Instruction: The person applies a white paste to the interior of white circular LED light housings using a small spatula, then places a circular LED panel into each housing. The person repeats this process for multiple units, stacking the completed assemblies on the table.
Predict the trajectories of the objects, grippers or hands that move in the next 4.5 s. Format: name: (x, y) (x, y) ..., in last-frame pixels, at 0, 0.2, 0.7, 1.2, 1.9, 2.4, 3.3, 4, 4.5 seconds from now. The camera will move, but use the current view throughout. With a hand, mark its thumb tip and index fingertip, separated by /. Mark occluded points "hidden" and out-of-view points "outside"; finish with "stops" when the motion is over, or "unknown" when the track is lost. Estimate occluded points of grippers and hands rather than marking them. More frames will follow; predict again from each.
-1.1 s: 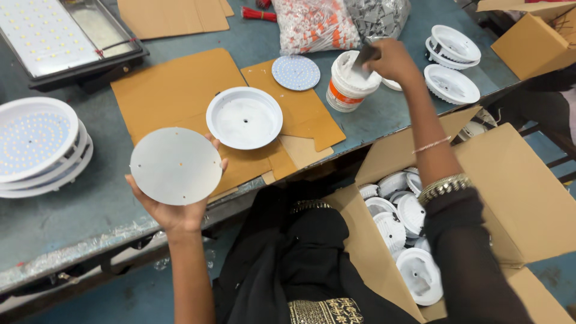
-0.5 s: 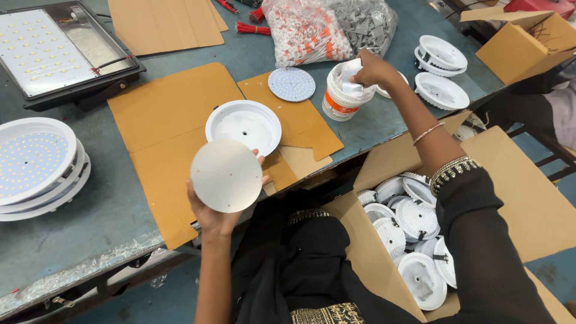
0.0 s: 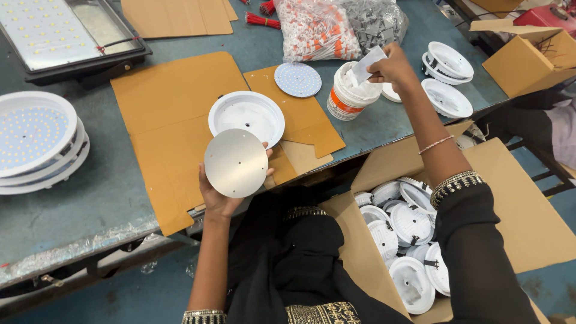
round LED panel with silver metal back: (236, 163) (234, 161) (234, 155) (231, 154) (237, 162) (244, 167) (248, 159) (245, 158) (242, 162)
small flat metal spatula: (369, 64) (370, 67) (332, 71) (224, 151) (263, 150) (256, 158) (262, 154) (270, 179) (267, 162)
left hand: (197, 163)/(240, 135) (195, 162)/(238, 135) (190, 160)/(239, 127) (199, 165)/(232, 133) (209, 167)/(237, 141) (228, 172)/(238, 145) (239, 160)/(242, 131) (208, 146)/(248, 133) (201, 149)/(242, 135)
right hand: (366, 65)/(377, 52) (370, 69)/(376, 56) (339, 67)/(342, 58) (240, 162)/(231, 140) (267, 157)/(257, 144) (253, 163)/(245, 148) (259, 158)/(254, 143) (280, 177)/(259, 167) (277, 164)/(260, 153)

